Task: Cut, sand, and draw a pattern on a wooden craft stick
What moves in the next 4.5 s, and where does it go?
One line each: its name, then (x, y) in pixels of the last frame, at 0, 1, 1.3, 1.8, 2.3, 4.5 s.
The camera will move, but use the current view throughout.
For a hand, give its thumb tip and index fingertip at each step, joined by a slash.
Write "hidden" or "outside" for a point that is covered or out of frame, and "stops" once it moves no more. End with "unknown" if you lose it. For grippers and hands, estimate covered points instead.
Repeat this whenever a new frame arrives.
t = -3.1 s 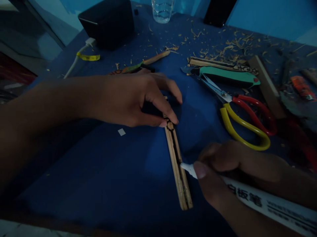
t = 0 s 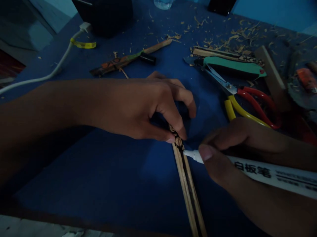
wooden craft stick with black pattern: (186, 176) (185, 178) (184, 172) (187, 185) hidden hidden
white whiteboard marker: (255, 171) (295, 208) hidden (299, 98) (216, 109) (267, 150)
left hand: (171, 139)/(185, 145) (169, 138)/(192, 139) (163, 122)/(185, 115) (164, 112)/(178, 112) unknown
right hand: (203, 147)/(222, 169) (258, 165)/(250, 168) unknown

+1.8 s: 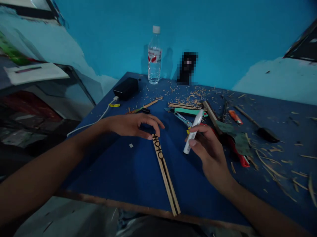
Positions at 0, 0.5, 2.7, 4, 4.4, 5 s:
wooden craft stick with black pattern: (165, 172) (169, 170) hidden hidden hidden (174, 177)
white whiteboard marker: (194, 132) (179, 136) (186, 149) (189, 158) (197, 158) (211, 158)
left hand: (154, 138)/(160, 138) (161, 132)/(173, 127) unknown
right hand: (189, 140)/(188, 131) (179, 144)/(176, 133) (172, 153)/(168, 145) (173, 161)/(170, 153) unknown

